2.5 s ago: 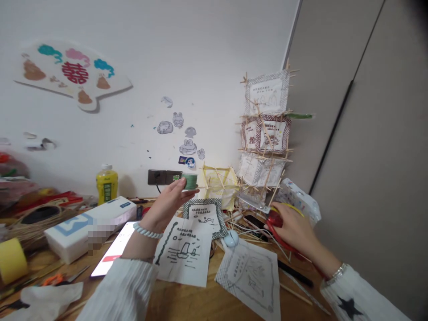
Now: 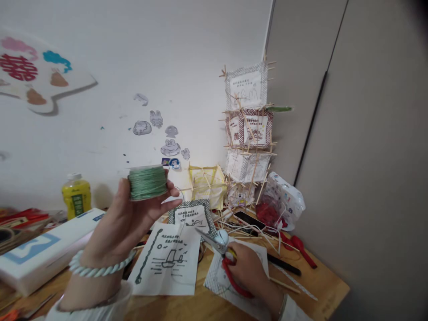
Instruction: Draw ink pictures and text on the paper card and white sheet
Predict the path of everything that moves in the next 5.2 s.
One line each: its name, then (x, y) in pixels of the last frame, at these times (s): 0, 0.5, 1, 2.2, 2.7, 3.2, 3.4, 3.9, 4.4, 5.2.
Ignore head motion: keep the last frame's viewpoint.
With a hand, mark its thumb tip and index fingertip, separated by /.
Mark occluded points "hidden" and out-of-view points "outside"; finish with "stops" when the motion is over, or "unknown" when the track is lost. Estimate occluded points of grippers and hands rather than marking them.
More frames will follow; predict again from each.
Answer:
green thread spool: (147, 183) (183, 194) (184, 193) (165, 180) (168, 182) (158, 187) (150, 187) (157, 188) (153, 211) (112, 188)
red and yellow handled scissors: (225, 253) (193, 257) (189, 263) stops
left hand: (130, 175)/(164, 173) (169, 188)/(195, 188) (177, 183)/(200, 187) (162, 176)/(175, 178) (167, 178)/(175, 180) (159, 182)/(165, 185) (151, 184)/(158, 184) (157, 187)/(164, 186) (158, 206)/(161, 204) (102, 184)/(121, 187)
right hand: (230, 259)/(226, 254) (189, 265)/(182, 250) (188, 243)/(186, 237) (192, 217)/(189, 213) (196, 191)/(186, 206) (238, 174)/(224, 178) (253, 172)/(240, 172) (271, 173)/(258, 172) (285, 180)/(273, 175) (245, 185)/(241, 188)

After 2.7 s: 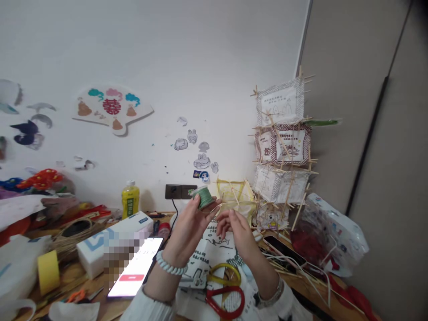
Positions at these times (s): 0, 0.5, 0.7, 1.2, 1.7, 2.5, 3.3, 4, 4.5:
green thread spool: (203, 197) (194, 199) (187, 198) (192, 201) (188, 222) (158, 196) (163, 192) (152, 192) (160, 196)
red and yellow handled scissors: (218, 285) (218, 285) (218, 285) (218, 285) (218, 285) (218, 285) (206, 281) (234, 241) (226, 249)
left hand: (203, 193)/(209, 195) (195, 195)/(199, 198) (188, 195)/(193, 196) (192, 200)/(198, 199) (192, 217)/(195, 216) (151, 192)/(164, 196) (152, 188)/(176, 193) (142, 180)/(169, 184) (147, 182)/(177, 185)
right hand: (230, 209)/(218, 222) (274, 194)/(258, 197) (292, 193)/(275, 192) (315, 196)/(297, 193) (334, 206)/(317, 198) (279, 206)/(275, 209) (217, 293)/(211, 264) (229, 250)/(220, 239) (230, 248)/(214, 259)

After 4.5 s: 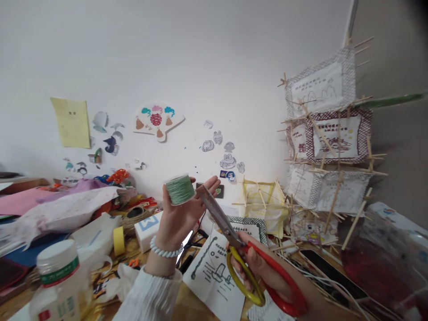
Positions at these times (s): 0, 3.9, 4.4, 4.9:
green thread spool: (180, 190) (240, 212) (197, 192) hidden
red and yellow handled scissors: (242, 250) (241, 249) (259, 267) (235, 266)
left hand: (169, 178)/(195, 181) (230, 203)/(232, 203) (190, 190)/(188, 192) unknown
right hand: (246, 249)/(232, 257) (235, 228)/(234, 245) (242, 269)/(254, 273) (235, 276)/(234, 264)

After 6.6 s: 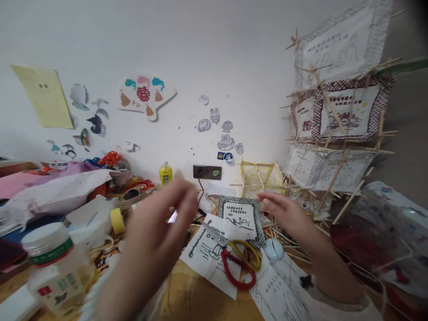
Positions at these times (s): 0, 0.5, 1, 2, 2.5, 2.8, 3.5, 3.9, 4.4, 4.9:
red thread spool: hidden hidden hidden (195, 177) (197, 166) (203, 163) (200, 160) (217, 172) (203, 169) (210, 172)
left hand: (192, 195)/(193, 215) (221, 198)/(215, 211) unknown
right hand: (264, 200)/(257, 197) (338, 181)/(330, 185) (346, 184)/(343, 191) (291, 183)/(283, 190) (255, 192)/(247, 200) (211, 230)/(204, 230) (224, 206)/(214, 209) (204, 224)/(203, 226) (234, 202)/(229, 211) (267, 192)/(265, 201)

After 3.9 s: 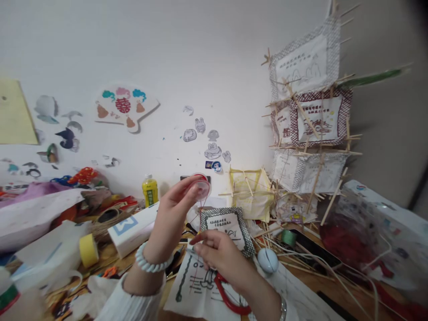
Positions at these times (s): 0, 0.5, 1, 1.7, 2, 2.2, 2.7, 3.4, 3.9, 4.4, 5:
red thread spool: (200, 186) (186, 183) (193, 185) (212, 196) (206, 194) (204, 193) (199, 207) (213, 229) (218, 218) (219, 218) (212, 211)
left hand: (199, 186)/(201, 178) (186, 180)/(187, 174) (188, 178)/(196, 181) (208, 189)/(213, 188) (202, 186)/(207, 186) (200, 185)/(207, 186) (211, 202)/(210, 205) (222, 237)/(214, 241) (231, 213)/(233, 220) (230, 216)/(233, 220) (225, 206)/(221, 214)
right hand: (190, 245)/(191, 246) (221, 216)/(218, 226) (255, 202)/(254, 211) (211, 229)/(204, 237) (227, 214)/(225, 226) (238, 209)/(233, 214) (262, 197)/(258, 201) (283, 190)/(284, 189) (242, 215)/(240, 194) (232, 223)/(225, 201) (245, 201)/(239, 201)

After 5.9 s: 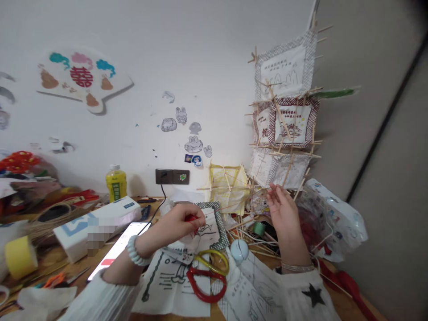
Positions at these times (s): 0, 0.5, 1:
red thread spool: (192, 220) (182, 212) (191, 211)
left hand: (207, 222)/(200, 229) (199, 205)/(194, 213) (207, 206)/(205, 213)
right hand: (276, 187)/(278, 188) (287, 186)/(292, 183) (212, 206)/(213, 203)

